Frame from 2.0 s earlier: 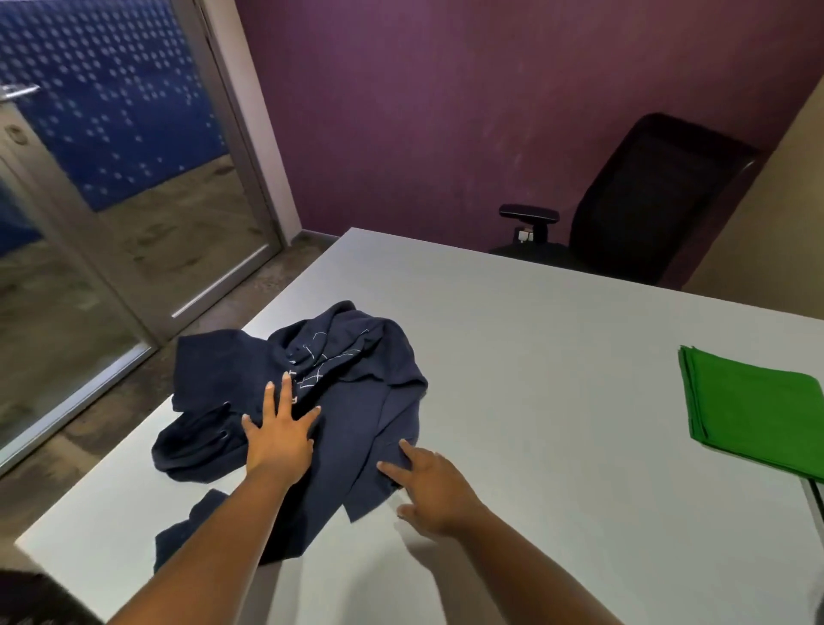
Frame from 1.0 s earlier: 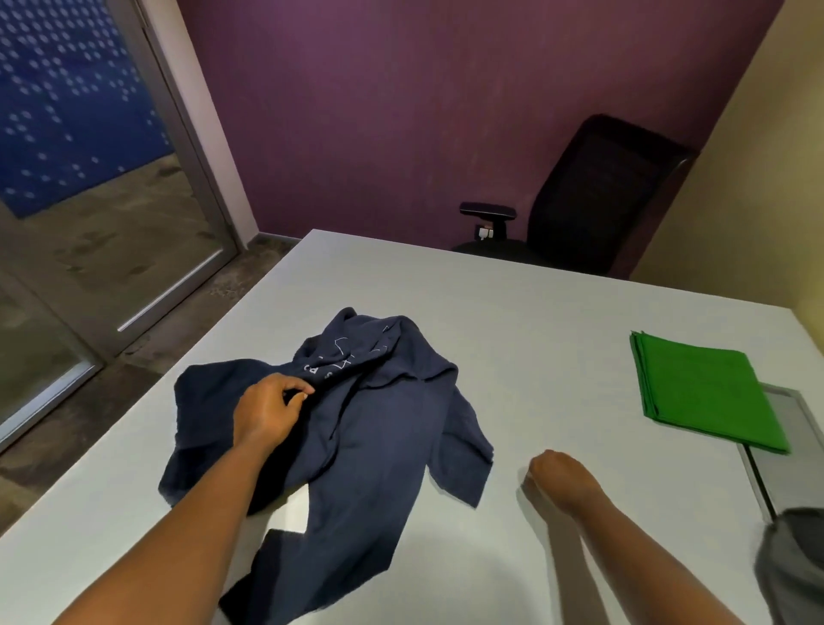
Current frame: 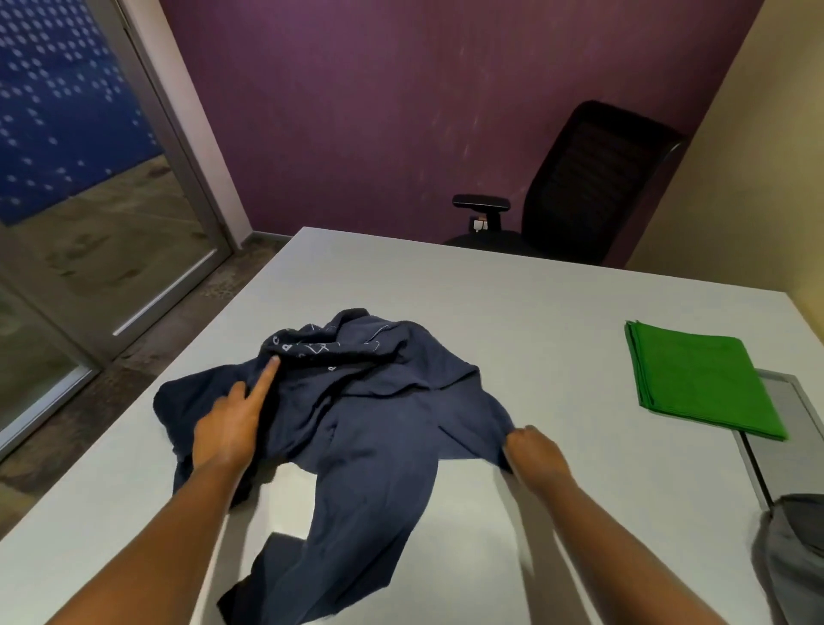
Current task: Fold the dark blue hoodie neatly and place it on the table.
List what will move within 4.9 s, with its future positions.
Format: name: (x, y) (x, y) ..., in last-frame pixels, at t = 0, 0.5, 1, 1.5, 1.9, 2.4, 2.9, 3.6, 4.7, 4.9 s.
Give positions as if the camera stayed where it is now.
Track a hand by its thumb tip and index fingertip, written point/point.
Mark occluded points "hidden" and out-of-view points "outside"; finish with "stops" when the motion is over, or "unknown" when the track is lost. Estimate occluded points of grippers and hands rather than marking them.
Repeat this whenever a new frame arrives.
dark blue hoodie: (360, 419) (412, 433) (424, 440) (436, 435) (435, 383) (423, 396) (420, 417) (461, 446) (444, 395) (447, 396)
left hand: (243, 405)/(259, 347) (228, 344)/(237, 324) (351, 495)/(341, 451) (360, 448)/(362, 459) (328, 273)/(332, 272) (366, 333)/(339, 351) (375, 445)/(362, 400) (358, 507)/(360, 435) (400, 381)/(400, 356) (403, 426)/(385, 388)
right hand: (527, 496)/(531, 472) (669, 492)/(657, 469) (562, 464)/(557, 437) (594, 413)/(587, 418) (590, 328)/(582, 322) (477, 444)/(498, 399) (515, 483)/(511, 433) (482, 521)/(524, 543) (508, 392)/(503, 348) (558, 422)/(550, 386)

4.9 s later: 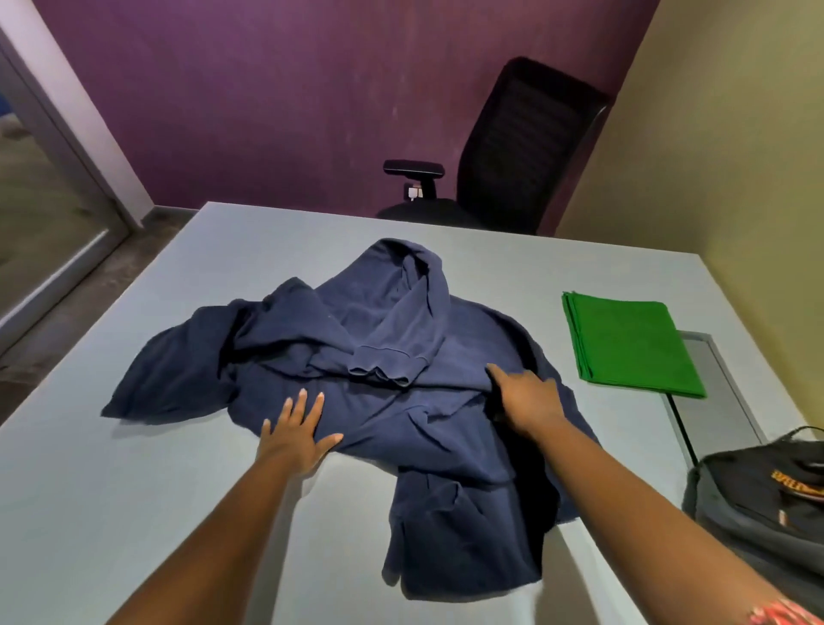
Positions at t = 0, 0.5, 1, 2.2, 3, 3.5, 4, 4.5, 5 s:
dark blue hoodie: (386, 393) (386, 391) (370, 391) (404, 375) (418, 405) (423, 430) (416, 430) stops
left hand: (340, 431)/(317, 390) (300, 451)/(292, 411) (306, 460)/(282, 418) (285, 439)/(280, 422) (283, 472)/(289, 494) (359, 516)/(347, 546) (404, 571)/(371, 509) (320, 520)/(320, 516) (385, 573)/(358, 505)
right hand: (503, 409)/(494, 371) (500, 383)/(505, 353) (396, 384)/(392, 354) (631, 365)/(624, 341) (512, 505)/(525, 491) (572, 521)/(589, 486) (580, 503)/(572, 489) (570, 439)/(564, 411) (593, 515)/(589, 448)

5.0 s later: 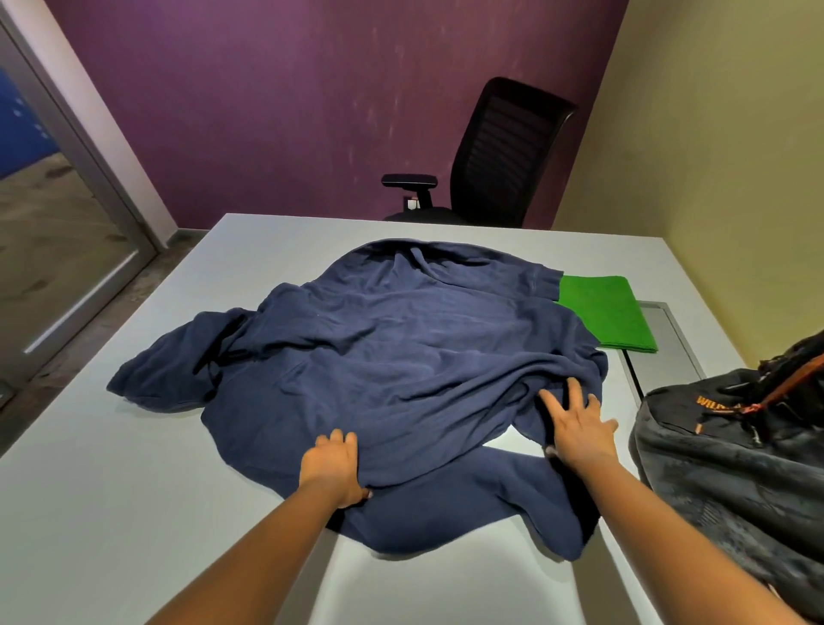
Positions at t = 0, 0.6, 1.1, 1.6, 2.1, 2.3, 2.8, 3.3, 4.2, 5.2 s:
dark blue hoodie: (393, 376) (393, 359) (406, 392) (394, 397) (376, 388) (361, 381) (349, 371) (366, 372) (363, 367) (352, 363)
left hand: (372, 486)/(351, 437) (321, 444)/(324, 404) (354, 501)/(344, 510) (267, 420)/(237, 392) (255, 377)/(231, 364) (252, 374)/(218, 363) (238, 375)/(194, 366) (297, 332)/(294, 319) (307, 361)/(290, 342) (236, 435)/(202, 446)
right hand: (548, 441)/(545, 388) (632, 335)/(622, 314) (615, 388)/(616, 380) (456, 415)/(487, 363) (386, 444)/(425, 366) (381, 429)/(412, 351) (382, 398)/(389, 335) (448, 361)/(495, 334) (457, 374)/(477, 343) (417, 426)/(429, 435)

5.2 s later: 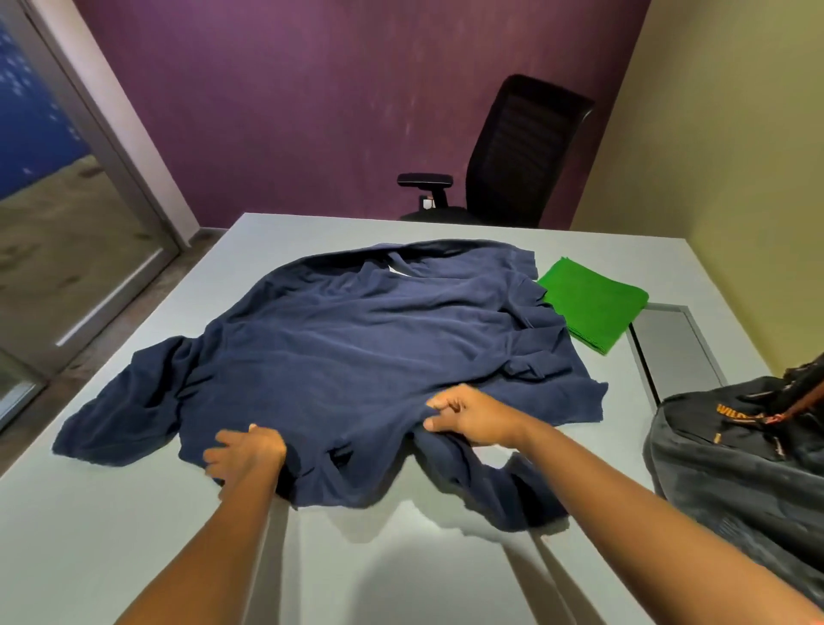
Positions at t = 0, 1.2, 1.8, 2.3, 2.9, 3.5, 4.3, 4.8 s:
dark blue hoodie: (360, 361) (358, 364) (361, 372) (365, 351) (367, 370) (371, 391) (383, 395) (381, 399)
left hand: (248, 429)/(215, 439) (242, 446)/(228, 456) (336, 438)/(331, 418) (238, 362)/(247, 345) (288, 494)/(292, 497) (339, 418)/(332, 430) (409, 458)/(394, 410) (358, 443)/(339, 407)
right hand: (423, 425)/(435, 435) (557, 447)/(546, 428) (508, 477)/(507, 450) (544, 403)/(535, 389) (575, 436)/(568, 427) (567, 432)/(592, 441) (543, 438)/(555, 412) (491, 479)/(509, 426)

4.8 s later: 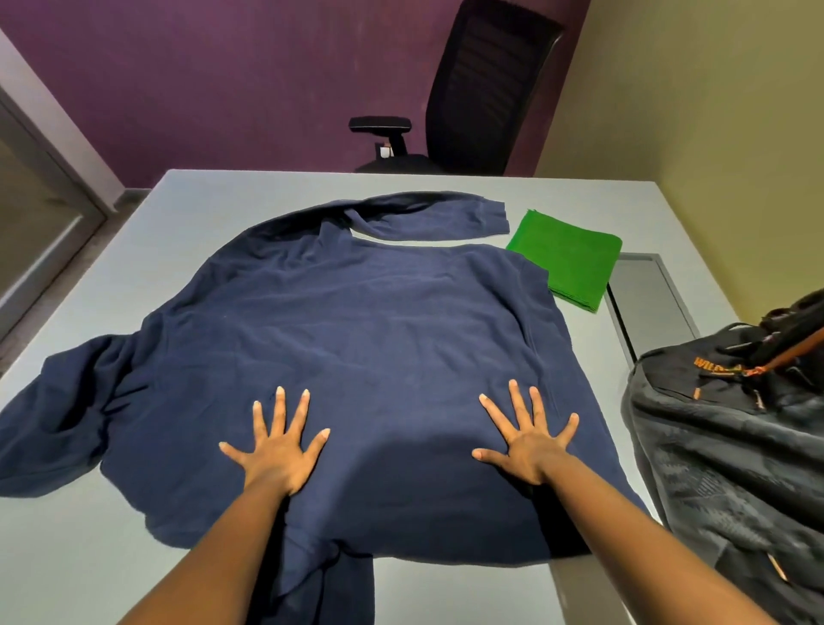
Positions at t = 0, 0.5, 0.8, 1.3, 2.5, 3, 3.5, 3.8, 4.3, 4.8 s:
dark blue hoodie: (348, 380) (350, 357) (353, 352) (341, 358) (338, 366) (336, 365) (323, 317) (327, 313) (342, 316) (352, 334)
left hand: (326, 429)/(301, 391) (328, 384)/(309, 353) (322, 381)/(308, 356) (215, 439)/(171, 443) (179, 435)/(186, 410) (150, 377)/(140, 395) (112, 319)/(119, 323) (183, 313)/(150, 312) (357, 380)/(333, 332) (369, 414)/(345, 355)
right hand: (471, 453)/(487, 396) (466, 409)/(480, 357) (468, 405)/(476, 360) (536, 501)/(508, 458) (585, 395)/(576, 378) (561, 361)/(551, 360) (561, 279)/(561, 276) (524, 295)/(525, 276) (438, 378)/(451, 330) (454, 409)/(472, 354)

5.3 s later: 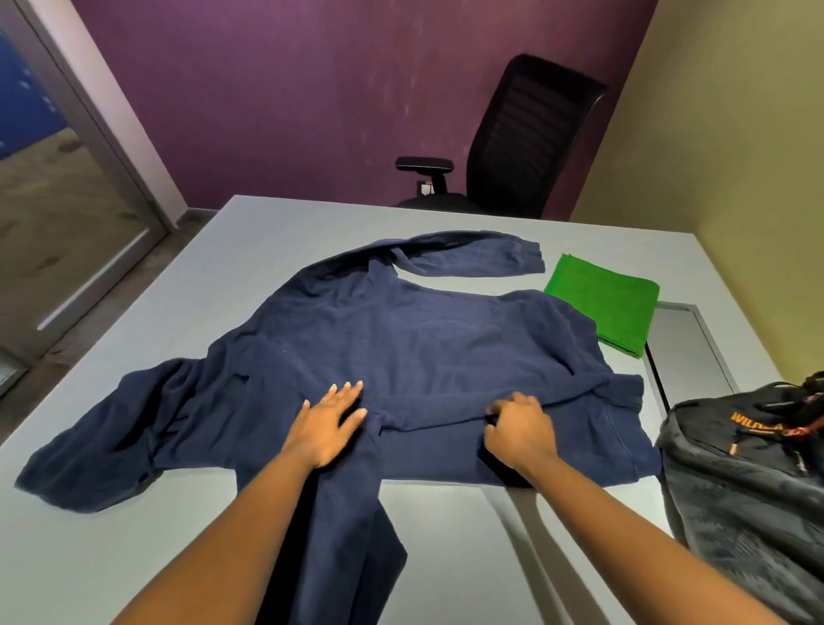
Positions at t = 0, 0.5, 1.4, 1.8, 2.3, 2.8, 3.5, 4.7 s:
dark blue hoodie: (380, 371) (365, 382) (373, 369) (363, 366) (372, 363) (380, 368) (381, 365) (393, 361)
left hand: (356, 408)/(353, 378) (264, 443)/(234, 452) (292, 409)/(270, 386) (304, 422)/(269, 385) (304, 412)/(272, 386) (303, 367)/(300, 389) (270, 364)/(274, 375) (400, 365)/(388, 377)
right hand: (477, 429)/(484, 421) (351, 514)/(385, 512) (415, 423)/(450, 431) (421, 360)/(436, 361) (450, 299)/(449, 310) (453, 427)/(430, 410) (583, 372)/(574, 368) (615, 370)/(637, 379)

